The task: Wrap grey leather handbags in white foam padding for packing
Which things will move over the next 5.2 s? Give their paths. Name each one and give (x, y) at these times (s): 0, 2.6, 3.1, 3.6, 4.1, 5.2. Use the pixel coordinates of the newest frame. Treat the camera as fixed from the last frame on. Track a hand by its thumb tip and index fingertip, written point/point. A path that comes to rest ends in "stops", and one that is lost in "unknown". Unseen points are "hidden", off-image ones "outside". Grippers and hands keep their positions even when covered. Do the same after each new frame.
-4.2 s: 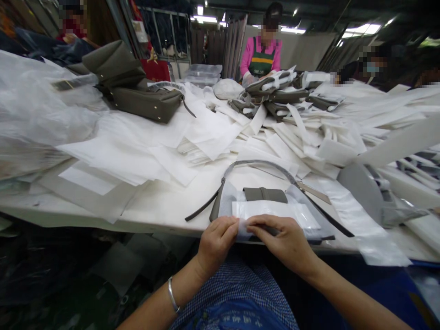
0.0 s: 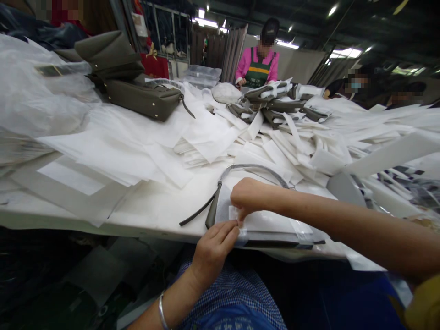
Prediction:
grey handbag wrapped in foam: (265, 218) hidden hidden (288, 194) stops
small brown tag on string: hidden hidden outside outside (438, 226) (423, 263)
right hand: (237, 223)/(242, 209) outside/(435, 207) outside outside outside/(414, 196) (394, 234)/(345, 200)

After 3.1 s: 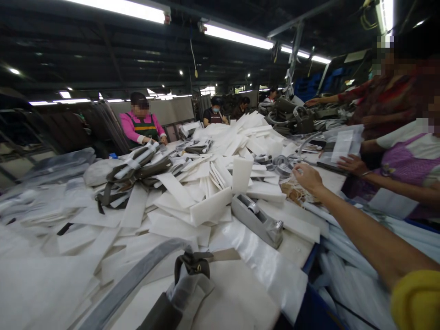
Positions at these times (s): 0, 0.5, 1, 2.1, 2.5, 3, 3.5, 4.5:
small brown tag on string: (296, 185) (290, 221) outside outside hidden outside outside hidden
right hand: (294, 171)/(292, 172) (282, 212)/(277, 209) outside/(224, 321) outside unknown

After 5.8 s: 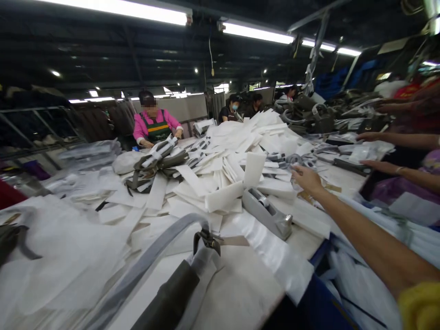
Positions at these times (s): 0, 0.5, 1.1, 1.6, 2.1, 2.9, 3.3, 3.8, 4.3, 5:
grey handbag wrapped in foam: (175, 298) (167, 314) outside outside outside outside outside outside outside outside
rolled grey shoulder strap: hidden (295, 165) (228, 246) (143, 302) outside outside outside outside outside outside
brown and white paper strip: (234, 241) (234, 241) (234, 241) (234, 241) (234, 241) (224, 241) (228, 239) (163, 326) outside outside
right hand: (293, 172)/(293, 168) (291, 169)/(293, 169) (240, 270)/(235, 265) outside (202, 290)/(192, 281) (235, 245)/(235, 241) (239, 233)/(235, 233) outside outside outside

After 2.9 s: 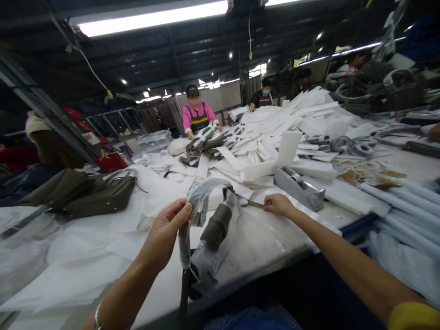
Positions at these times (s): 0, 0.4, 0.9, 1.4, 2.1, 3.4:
grey handbag wrapped in foam: (213, 243) (214, 244) (209, 251) (205, 259) (202, 261) (200, 269)
brown and white paper strip: (256, 204) (259, 202) (224, 215) (224, 226) (189, 199) (196, 214)
left hand: (191, 206)/(198, 201) (192, 206)/(198, 201) (200, 205)/(208, 203) (202, 211)/(207, 204) (198, 205)/(178, 185) (194, 215)/(197, 203)
right hand: (265, 208)/(265, 206) (270, 198)/(265, 199) (238, 220)/(234, 225) (211, 214)/(202, 216) (202, 210)/(196, 207) (200, 210)/(206, 217)

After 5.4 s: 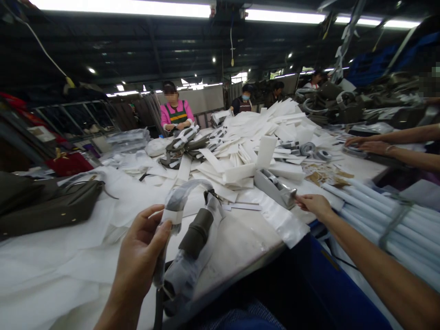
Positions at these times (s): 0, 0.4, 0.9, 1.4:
grey handbag wrapped in foam: (192, 249) (183, 263) (173, 277) (173, 281)
rolled grey shoulder strap: (175, 207) (181, 208) (184, 213) (186, 211)
brown and white paper strip: (172, 217) (178, 218) (179, 221) (182, 222)
left hand: (174, 220)/(164, 208) (179, 222)/(171, 208) (177, 229)/(170, 211) (181, 229)/(175, 215)

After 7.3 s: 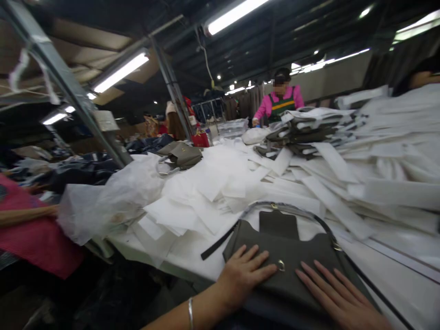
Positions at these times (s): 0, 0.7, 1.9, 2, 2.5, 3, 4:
grey leather handbag with gold clasp: (289, 266) (283, 264) (288, 266) (284, 266) (273, 258) (277, 260) (280, 264)
white foam sheet: hidden hidden (246, 164) (249, 185) (269, 260) (277, 262) (273, 257)
left hand: (259, 279)/(276, 269) (278, 300)/(299, 289) (283, 302)/(293, 285) (279, 299)/(293, 284) (279, 298)/(289, 279) (278, 299)/(290, 282) (296, 314)/(292, 267)
right hand: (334, 304)/(300, 278) outside/(297, 280) (258, 174)/(253, 169) (270, 204)/(259, 200) (306, 292)/(287, 280) (320, 302)/(277, 267) (336, 284)/(298, 256)

